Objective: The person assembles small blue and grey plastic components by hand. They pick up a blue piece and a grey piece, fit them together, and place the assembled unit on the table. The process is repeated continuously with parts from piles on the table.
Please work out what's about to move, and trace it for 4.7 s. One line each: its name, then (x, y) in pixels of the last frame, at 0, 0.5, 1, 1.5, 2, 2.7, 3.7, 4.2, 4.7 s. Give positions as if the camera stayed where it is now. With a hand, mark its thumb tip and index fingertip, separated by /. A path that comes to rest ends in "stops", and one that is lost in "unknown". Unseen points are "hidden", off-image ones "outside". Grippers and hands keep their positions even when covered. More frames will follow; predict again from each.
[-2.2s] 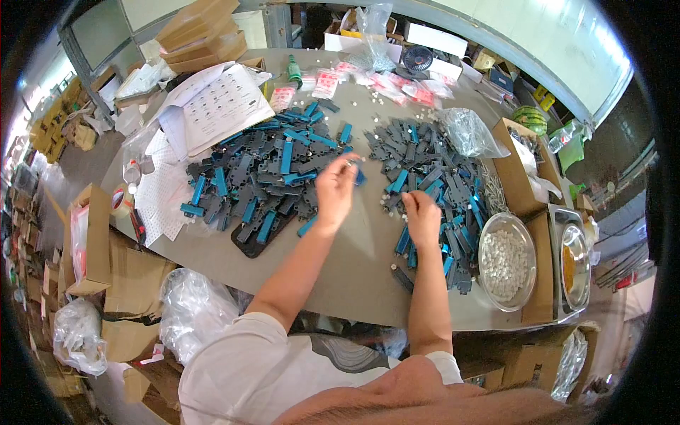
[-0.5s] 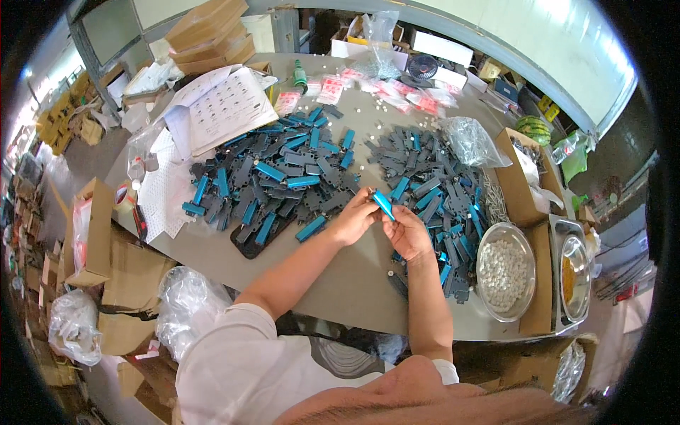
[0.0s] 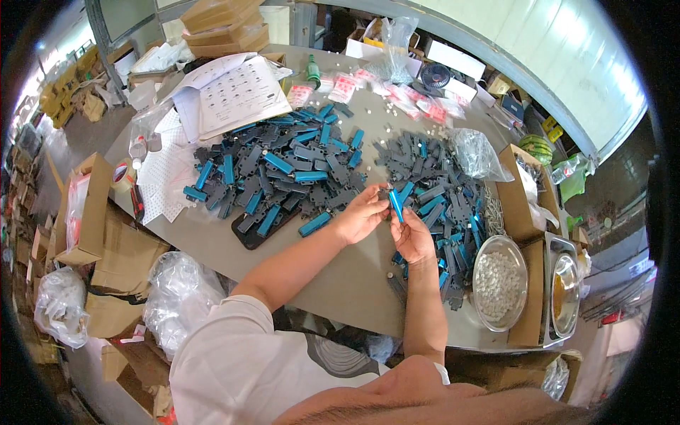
blue and grey plastic component: (406, 192) (406, 192) (406, 192) (406, 192) (404, 189) (413, 199) (386, 201) (381, 201) (372, 192)
left hand: (385, 203)/(389, 187) (386, 203)/(393, 188) (383, 198)/(395, 189) (380, 193)/(391, 187) (351, 172)/(355, 162) (380, 160)/(378, 160) (377, 202)/(384, 179) (383, 194)/(382, 188) (368, 177)/(367, 175)
right hand: (407, 210)/(402, 209) (405, 211)/(405, 209) (406, 208)/(395, 212) (398, 209)/(397, 214) (399, 197)/(409, 192) (411, 212)/(413, 203) (385, 215)/(386, 208) (385, 212)/(386, 209) (380, 207)/(387, 216)

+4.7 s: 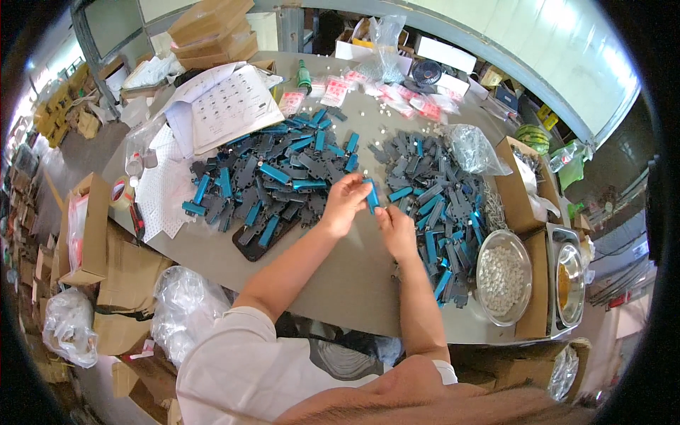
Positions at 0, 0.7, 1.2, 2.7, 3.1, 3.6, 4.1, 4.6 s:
blue and grey plastic component: hidden (410, 186) (402, 204) hidden hidden hidden hidden hidden
blue and grey plastic component: hidden hidden hidden (394, 211) (398, 208) (412, 208) (412, 208) (404, 211)
left hand: (366, 181)/(366, 178) (398, 194)/(399, 192) (392, 221)/(403, 203) (343, 175)/(340, 154) (378, 174)/(380, 162) (368, 170)/(375, 160) (376, 174)/(378, 158) (398, 208)/(405, 197)
right hand: (381, 210)/(388, 219) (420, 184)/(416, 180) (403, 217)/(412, 204) (405, 217)/(404, 210) (406, 215)/(402, 206) (415, 218)/(417, 207) (415, 216)/(418, 205) (405, 215)/(408, 211)

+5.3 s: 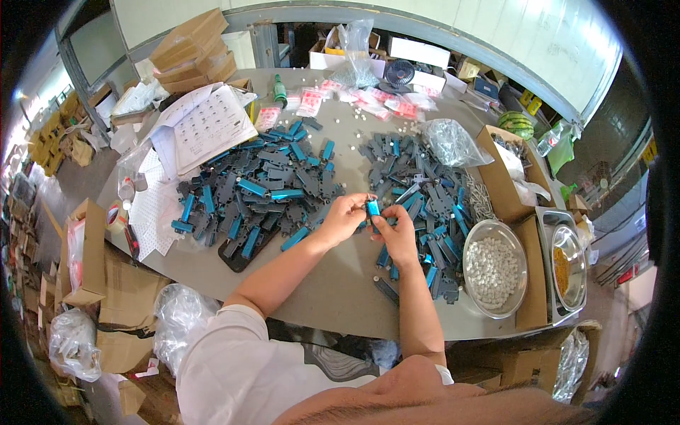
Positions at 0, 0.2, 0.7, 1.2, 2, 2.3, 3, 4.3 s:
blue and grey plastic component: (373, 211) (372, 211) (357, 199) hidden hidden hidden hidden hidden
left hand: (368, 209)/(376, 202) (370, 203)/(373, 201) (353, 184)/(354, 182) (354, 226)/(352, 199) (344, 237)/(342, 222) (351, 236)/(347, 219) (350, 232)/(345, 214) (354, 244)/(360, 228)
right hand: (375, 217)/(383, 215) (374, 217)/(379, 227) (370, 223)/(377, 228) (373, 207)/(371, 202) (438, 222)/(440, 219) (460, 225)/(463, 222) (374, 190)/(373, 187) (379, 180)/(380, 175)

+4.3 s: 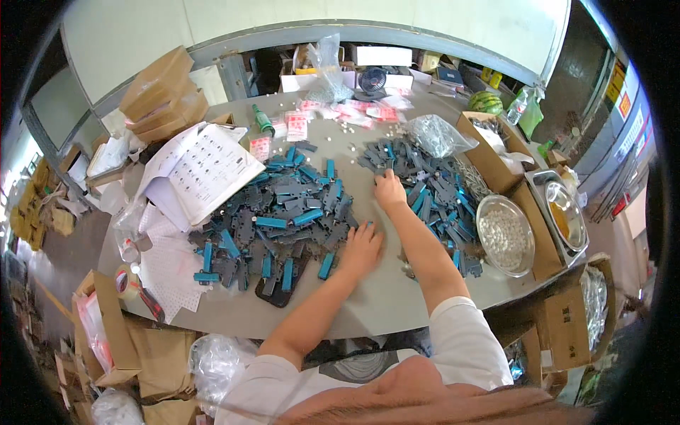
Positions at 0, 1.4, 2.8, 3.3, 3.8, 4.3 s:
blue and grey plastic component: hidden hidden (360, 224) (355, 222) (279, 193) hidden
left hand: (375, 251)/(377, 235) (368, 223)/(372, 218) (358, 223)/(360, 219) (357, 223)/(361, 222) (293, 199)/(296, 197) (379, 209)/(372, 196)
right hand: (378, 187)/(377, 182) (377, 209)/(382, 207) (368, 233)/(376, 230) (365, 234)/(369, 240) (414, 210)/(425, 202) (437, 212)/(446, 192)

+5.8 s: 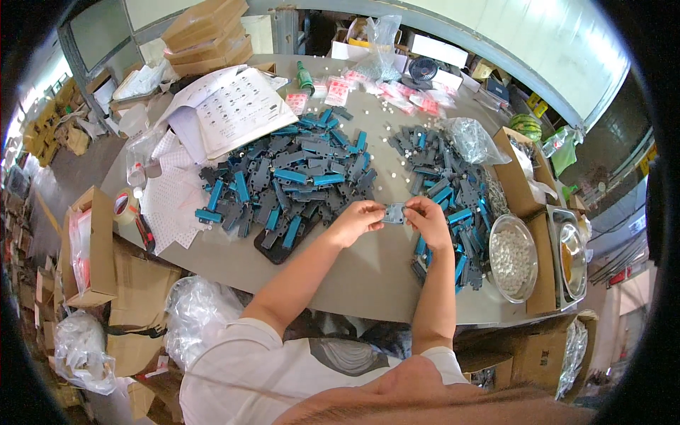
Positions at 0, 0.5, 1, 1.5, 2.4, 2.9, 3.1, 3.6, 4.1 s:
blue and grey plastic component: (393, 214) (391, 212) (389, 211) (331, 155) hidden hidden hidden hidden hidden
left hand: (382, 212)/(386, 211) (378, 207)/(384, 206) (377, 206)/(380, 202) (341, 173)/(331, 159) (390, 230)/(394, 224) (395, 237)/(396, 231) stops
right hand: (406, 210)/(407, 206) (398, 209)/(400, 207) (402, 206)/(401, 215) (405, 181)/(405, 175) (409, 196)/(406, 190) (454, 195)/(457, 185) (406, 167)/(406, 151) (400, 175)/(399, 173) (401, 177)/(400, 172)

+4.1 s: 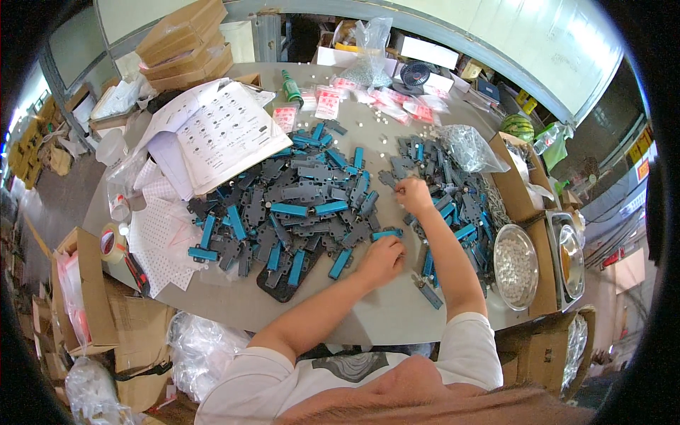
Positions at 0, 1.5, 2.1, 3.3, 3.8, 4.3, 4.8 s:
left hand: (400, 259)/(401, 253) (400, 257)/(400, 254) (397, 257)/(398, 252) (399, 256)/(399, 253) (400, 257)/(400, 252) (390, 255)/(392, 239) (393, 256)/(397, 243)
right hand: (399, 193)/(397, 188) (512, 229)/(513, 230) (406, 211)/(405, 206) (430, 248)/(435, 245) (418, 246)/(419, 242) (424, 242)/(425, 238) (415, 254)/(412, 248)

